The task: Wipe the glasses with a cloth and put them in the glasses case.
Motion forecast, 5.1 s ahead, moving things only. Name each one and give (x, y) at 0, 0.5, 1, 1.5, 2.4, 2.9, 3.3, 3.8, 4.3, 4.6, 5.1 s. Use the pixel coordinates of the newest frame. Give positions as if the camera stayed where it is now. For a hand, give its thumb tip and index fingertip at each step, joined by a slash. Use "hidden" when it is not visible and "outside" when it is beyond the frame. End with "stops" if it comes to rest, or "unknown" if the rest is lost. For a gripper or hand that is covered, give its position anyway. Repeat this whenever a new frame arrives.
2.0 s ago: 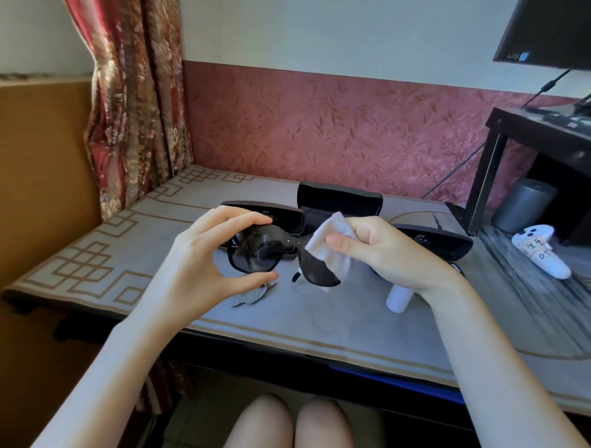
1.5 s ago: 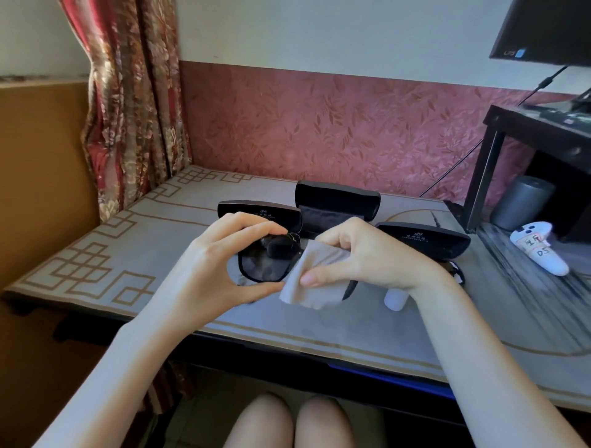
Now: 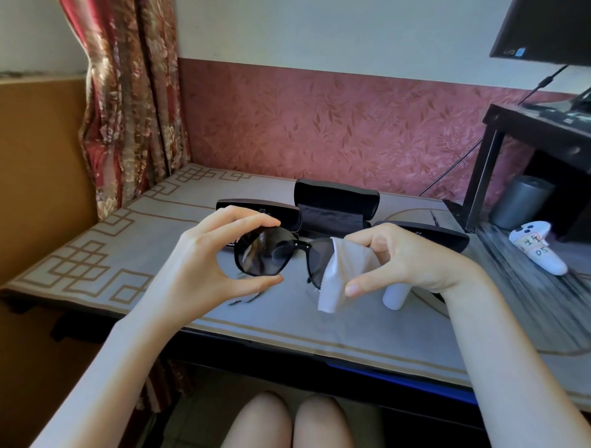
black sunglasses: (298, 256) (302, 267) (297, 256) (292, 243) (294, 261) (298, 266) (295, 257) (292, 253) (301, 261) (295, 259) (294, 260)
white cleaning cloth: (344, 272) (324, 287) (316, 250) (338, 237) (339, 288) (322, 282) (314, 255) (344, 272) (339, 273) (325, 264) (330, 284)
left hand: (280, 280)/(280, 223) (289, 286)/(290, 236) (284, 277)/(281, 222) (278, 268)/(272, 212) (281, 283)/(280, 229) (287, 286)/(289, 235) (282, 279)/(279, 225) (278, 276)/(274, 222) (288, 285)/(285, 228) (284, 284)/(283, 228) (282, 282)/(278, 227)
right hand: (345, 295)/(336, 280) (313, 303)/(322, 293) (299, 236)/(289, 241) (330, 221)/(339, 252) (334, 302)/(328, 296) (307, 286)/(318, 283) (304, 238)/(295, 258) (331, 282)/(335, 284) (317, 268)/(327, 271) (302, 253)/(313, 262) (308, 299)/(312, 285)

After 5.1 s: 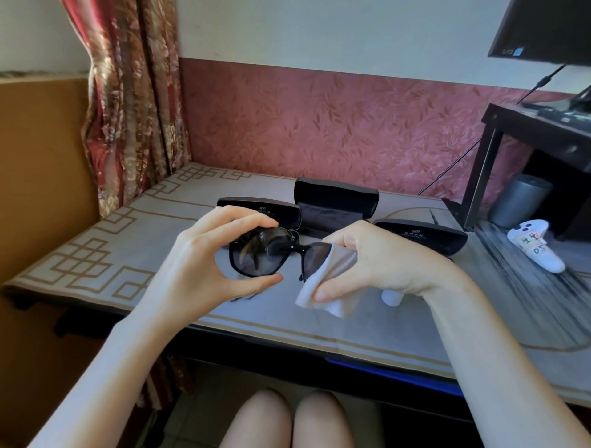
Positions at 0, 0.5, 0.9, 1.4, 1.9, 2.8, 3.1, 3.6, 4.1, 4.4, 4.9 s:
white cleaning cloth: (330, 280) (359, 268) (331, 279) (332, 247) (359, 258) (331, 262) (315, 259) (308, 260) (300, 256) (297, 258) (287, 251)
left hand: (282, 278)/(278, 224) (283, 274)/(280, 219) (290, 279)/(289, 230) (281, 271)/(278, 218) (281, 273)/(274, 221) (289, 278)/(284, 225) (290, 278)/(287, 228) (290, 278)/(295, 222) (291, 277)/(282, 228) (297, 278)/(280, 228) (288, 273)/(278, 220)
right hand: (308, 294)/(312, 281) (346, 289)/(353, 276) (312, 284)/(334, 279) (321, 235)/(321, 255) (345, 248)/(347, 264) (311, 257)/(316, 257) (287, 249)/(334, 259) (274, 256)/(297, 247) (296, 251)/(319, 245) (292, 258)/(301, 252) (306, 292)/(309, 229)

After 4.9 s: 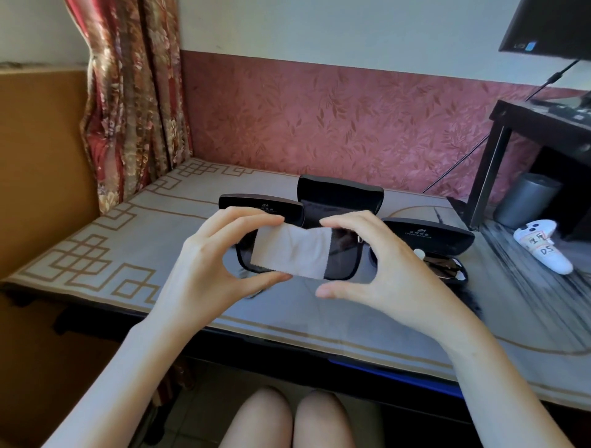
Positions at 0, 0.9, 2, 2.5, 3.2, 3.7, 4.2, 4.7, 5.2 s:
black sunglasses: (299, 250) (294, 238) (290, 241) (295, 239) (296, 241) (295, 247) (307, 238) (301, 246) (305, 247)
white cleaning cloth: (292, 250) (275, 237) (271, 230) (284, 235) (246, 227) (269, 243) (261, 214) (261, 254) (276, 250)
left hand: (292, 274)/(282, 219) (295, 250)/(308, 198) (300, 214)/(256, 234) (315, 232)/(293, 236) (256, 230)/(277, 213) (289, 247)/(296, 241) (290, 207)/(276, 217) (280, 274)/(279, 257) (310, 250)/(271, 250)
right hand: (311, 293)/(314, 228) (316, 273)/(319, 219) (313, 271)/(320, 214) (320, 273)/(322, 221) (325, 276)/(328, 220) (317, 277)/(320, 220) (333, 274)/(338, 221) (331, 285)/(330, 226) (332, 282)/(334, 227)

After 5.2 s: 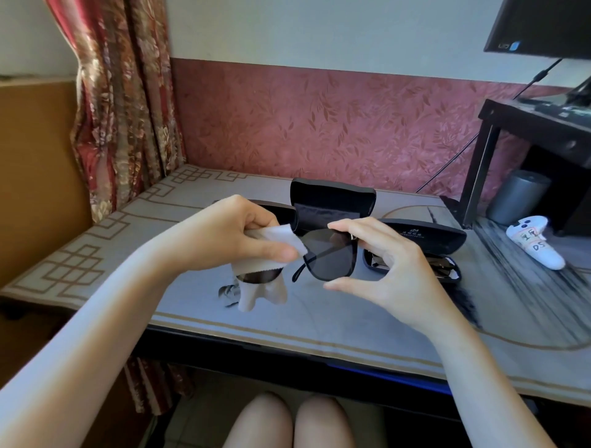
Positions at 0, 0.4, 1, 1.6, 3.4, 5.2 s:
black sunglasses: (295, 251) (297, 244) (309, 237) (285, 239) (280, 250) (281, 247)
white cleaning cloth: (267, 255) (256, 229) (212, 213) (229, 257) (212, 253) (223, 244)
left hand: (300, 255)/(262, 256) (288, 208)/(243, 234) (226, 187)/(234, 195) (200, 245)/(233, 233) (234, 240)/(233, 234) (250, 230)/(251, 230)
right hand: (323, 286)/(324, 230) (325, 279)/(328, 225) (333, 275)/(339, 223) (300, 278)/(314, 236) (293, 296)/(304, 245) (301, 294)/(309, 245)

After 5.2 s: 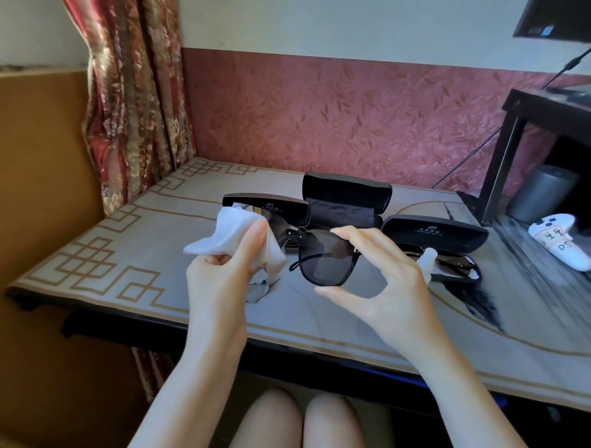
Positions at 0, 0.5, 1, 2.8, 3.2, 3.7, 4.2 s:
black sunglasses: (295, 244) (296, 246) (296, 249) (299, 252) (297, 256) (297, 258) (303, 260)
white cleaning cloth: (236, 240) (236, 254) (233, 256) (254, 251) (267, 250) (247, 258) (286, 250)
left hand: (265, 226)/(265, 225) (276, 258)/(268, 250) (272, 257)/(266, 256) (280, 245)/(299, 221) (295, 236)/(285, 245) (272, 259)/(281, 239) (314, 240)/(293, 249)

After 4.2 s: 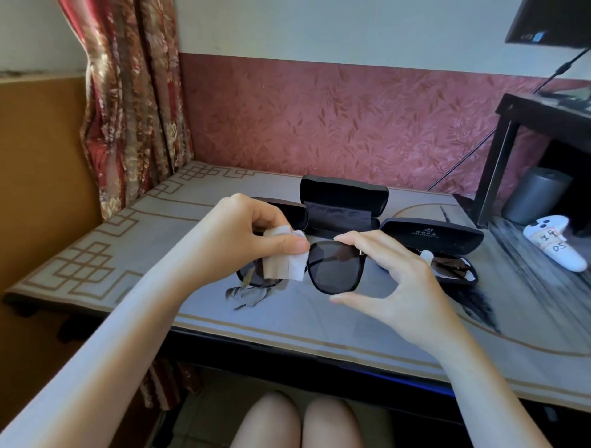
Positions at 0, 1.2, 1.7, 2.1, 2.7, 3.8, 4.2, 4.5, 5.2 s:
black sunglasses: (301, 263) (305, 258) (304, 266) (306, 262) (306, 262) (307, 266) (301, 265) (302, 263) (327, 242)
white cleaning cloth: (284, 254) (256, 245) (285, 263) (291, 251) (243, 252) (282, 272) (264, 271) (256, 257) (239, 212)
left hand: (312, 243)/(291, 252) (279, 240)/(279, 237) (315, 260)/(297, 256) (316, 237)/(298, 248) (265, 254)/(285, 233) (315, 278)/(330, 220) (282, 290)/(312, 228) (271, 267)/(299, 227) (250, 203)/(257, 198)
right hand: (327, 293)/(327, 237) (330, 293)/(334, 235) (329, 298)/(328, 241) (332, 293)/(333, 237) (333, 296)/(337, 236) (335, 298)/(336, 240) (331, 300)/(330, 240) (334, 297)/(334, 237) (355, 286)/(361, 229)

